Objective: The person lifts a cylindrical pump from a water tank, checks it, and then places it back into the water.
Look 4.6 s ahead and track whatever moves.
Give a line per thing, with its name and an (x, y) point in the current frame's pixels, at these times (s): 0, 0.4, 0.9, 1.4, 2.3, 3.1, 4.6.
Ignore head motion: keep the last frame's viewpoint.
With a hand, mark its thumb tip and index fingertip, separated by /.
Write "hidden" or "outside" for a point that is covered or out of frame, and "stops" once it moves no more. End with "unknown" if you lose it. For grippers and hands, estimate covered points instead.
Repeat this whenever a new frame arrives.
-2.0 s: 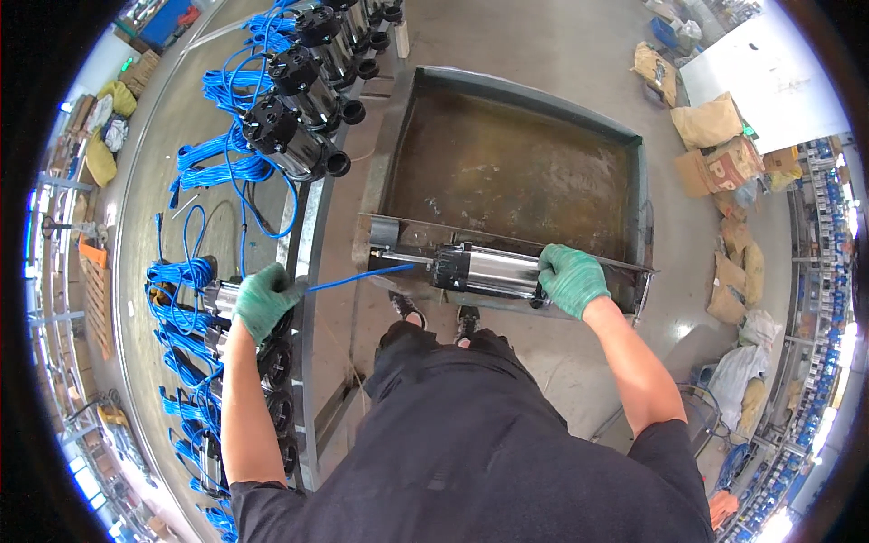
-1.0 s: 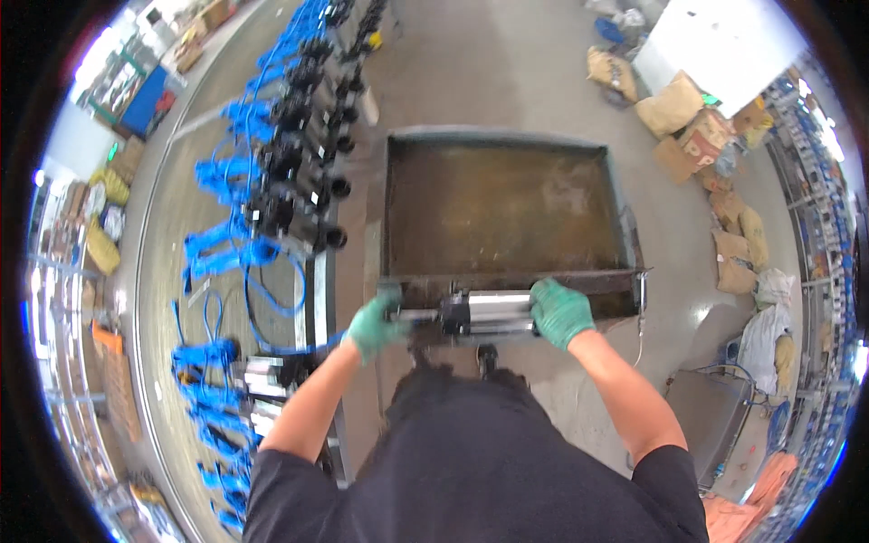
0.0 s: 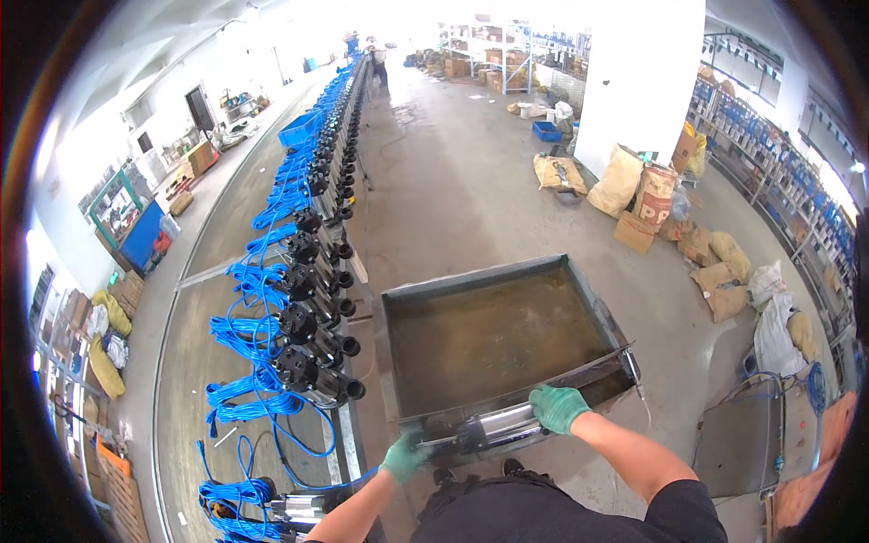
metal T-handle test rod: (434, 443) (437, 438) (438, 440) (422, 434) (404, 427) stops
left hand: (426, 440)/(430, 442) (421, 426)/(426, 438) (420, 430)/(427, 433) (398, 426)/(405, 443) (472, 453)/(456, 432) (477, 448)/(460, 430) (456, 449)/(448, 431)
right hand: (540, 406)/(539, 403) (539, 400)/(541, 396) (542, 404)/(541, 397) (541, 405)/(539, 397) (564, 401)/(572, 415) (569, 401)/(561, 402) (568, 403)/(563, 397)

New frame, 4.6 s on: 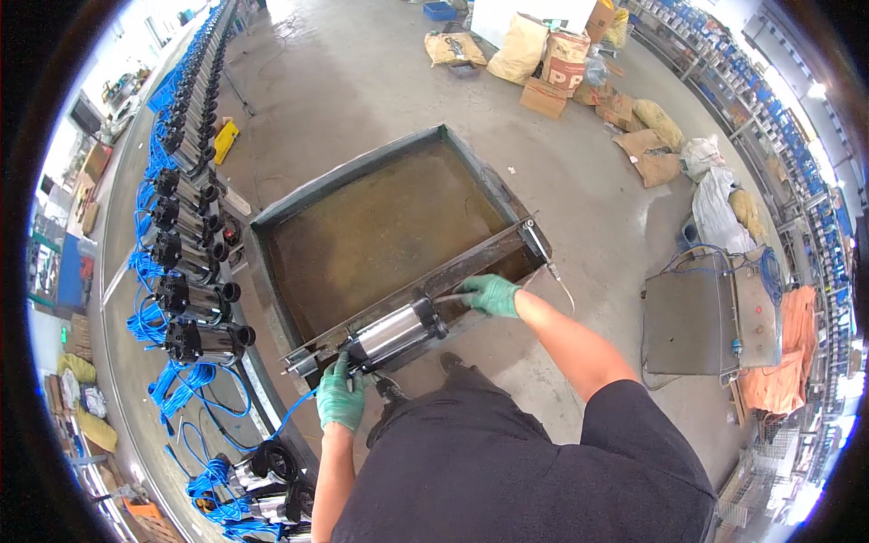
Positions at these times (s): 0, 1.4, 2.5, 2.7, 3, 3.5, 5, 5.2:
steel and black pump with blue cable: (391, 334) (425, 316) (425, 313) (368, 336) (306, 380) (232, 429) stops
left hand: (354, 375)/(340, 356) (345, 356)/(340, 351) (309, 373)/(299, 374) (258, 395)/(249, 397) (217, 426)/(211, 423) (186, 458)/(183, 456) (210, 389)/(205, 384) (272, 354)/(267, 349)
right hand: (464, 298)/(459, 291) (461, 291)/(458, 283) (468, 290)/(458, 281) (452, 300)/(434, 283) (376, 334)/(367, 319) (242, 422)/(248, 403) (298, 380)/(305, 368) (410, 284)/(417, 278)

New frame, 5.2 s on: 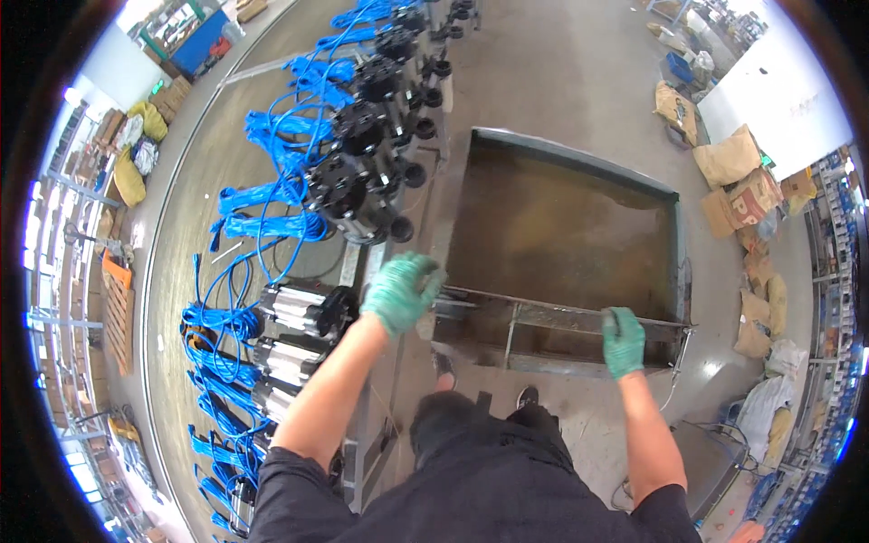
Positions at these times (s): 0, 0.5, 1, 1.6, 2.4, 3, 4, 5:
steel and black pump with blue cable: (353, 202) (353, 202) (353, 202) (353, 202) (353, 202) (353, 202) (383, 180) (570, 169)
metal water tank cart: (563, 251) (555, 256) (558, 239) (554, 188) (560, 149) (561, 143) (563, 139) (571, 132)
left hand: (433, 275)/(428, 266) (473, 250)/(453, 259) (475, 222)/(457, 233) (487, 156)/(464, 168) (500, 113)/(484, 126) (508, 104)/(492, 117) (434, 137)/(431, 150) (503, 153)/(501, 174)
right hand: (603, 315)/(607, 313) (645, 291)/(645, 298) (649, 264)/(649, 272) (646, 199)/(646, 210) (645, 156)/(646, 165) (643, 156)/(646, 166) (587, 146)/(580, 156) (615, 152)/(613, 150)

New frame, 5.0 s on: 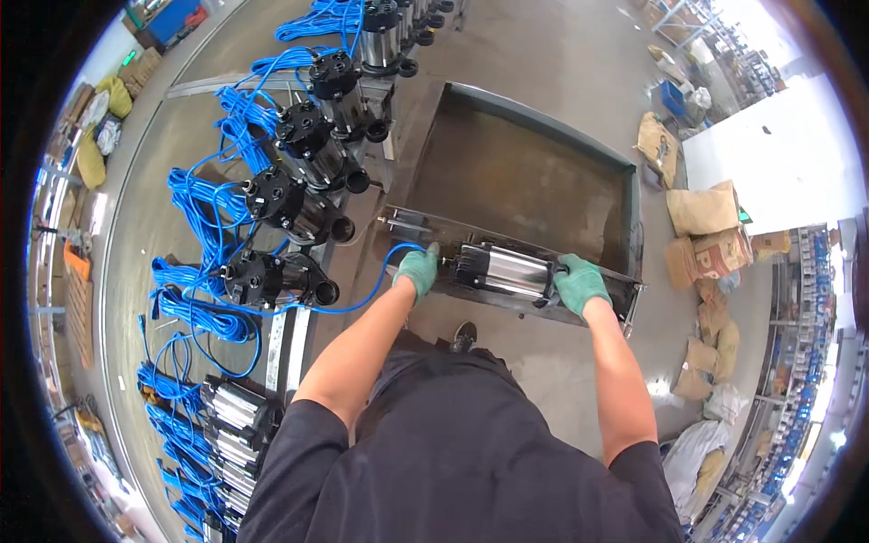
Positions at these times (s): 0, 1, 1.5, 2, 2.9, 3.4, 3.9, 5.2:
steel and black pump with blue cable: (508, 271) (478, 267) (470, 264) (472, 265) stops
metal T-handle valve rod: hidden (626, 304) (629, 305) (574, 294) (558, 293) stops
left hand: (434, 245)/(430, 264) (457, 276)/(434, 251) (450, 274)/(430, 248) (452, 275)/(433, 252) stops
right hand: (561, 273)/(562, 262) (609, 320)/(621, 319) (614, 303)/(617, 300) (571, 295)/(563, 290) (564, 276)/(548, 297) (561, 288)/(551, 295) (560, 280)/(557, 289) (556, 298)/(553, 290)

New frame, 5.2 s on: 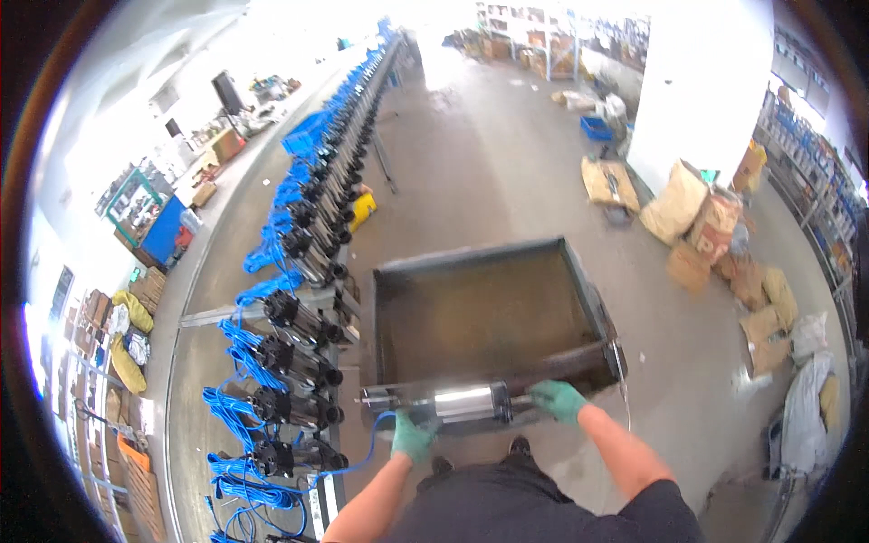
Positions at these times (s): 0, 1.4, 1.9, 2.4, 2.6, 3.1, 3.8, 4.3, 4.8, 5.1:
metal T-handle test rod: (377, 399) (377, 399) (377, 399) (377, 399) (377, 399) (377, 399) (377, 399) (375, 400) (382, 411) (392, 409)
air nozzle with hose: (618, 362) (618, 362) (617, 357) (558, 406) (556, 406) (554, 407) (625, 367) (605, 360) stops
left hand: (440, 420)/(417, 405) (421, 421)/(401, 407) (422, 417)/(401, 406) (428, 417)/(406, 406) (431, 419)/(409, 406) (434, 421)/(413, 408) (437, 420)/(414, 410) (361, 402)/(360, 401) (365, 411)/(366, 412) (376, 406)/(377, 408)
right hand: (535, 399)/(533, 392) (552, 378)/(558, 378) (604, 341)/(618, 334) (547, 384)/(542, 389) (548, 382)/(542, 389) (547, 381)/(541, 388) (617, 345)/(620, 341) (545, 348)/(553, 341) (497, 379)/(497, 373) (497, 377)/(498, 373)

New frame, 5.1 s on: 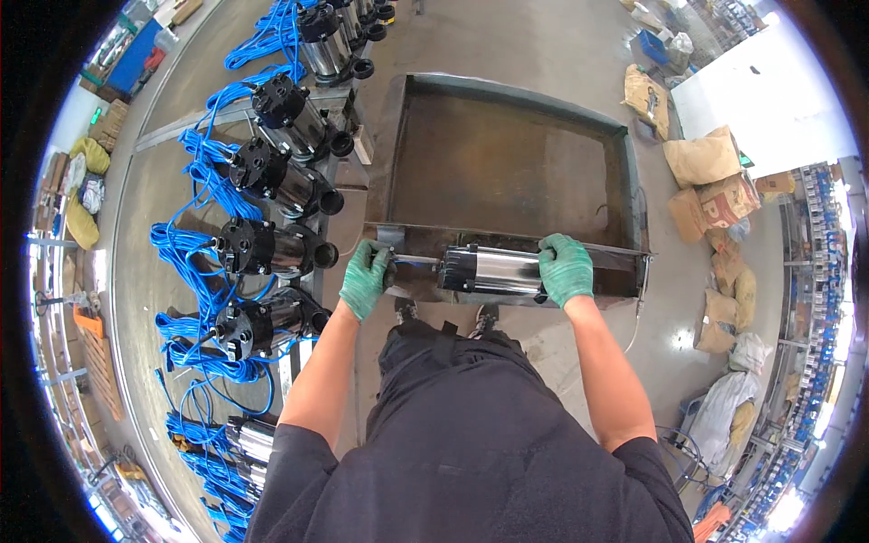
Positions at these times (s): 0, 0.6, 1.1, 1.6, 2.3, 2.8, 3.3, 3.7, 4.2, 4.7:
left hand: (386, 250)/(386, 252) (393, 249)/(398, 262) (399, 279)/(403, 252) (405, 265)/(412, 255) (400, 271)/(392, 252) (403, 269)/(403, 258) (398, 243)/(393, 277) (405, 265)/(403, 268) (403, 246)/(393, 264) (400, 275)/(395, 265)

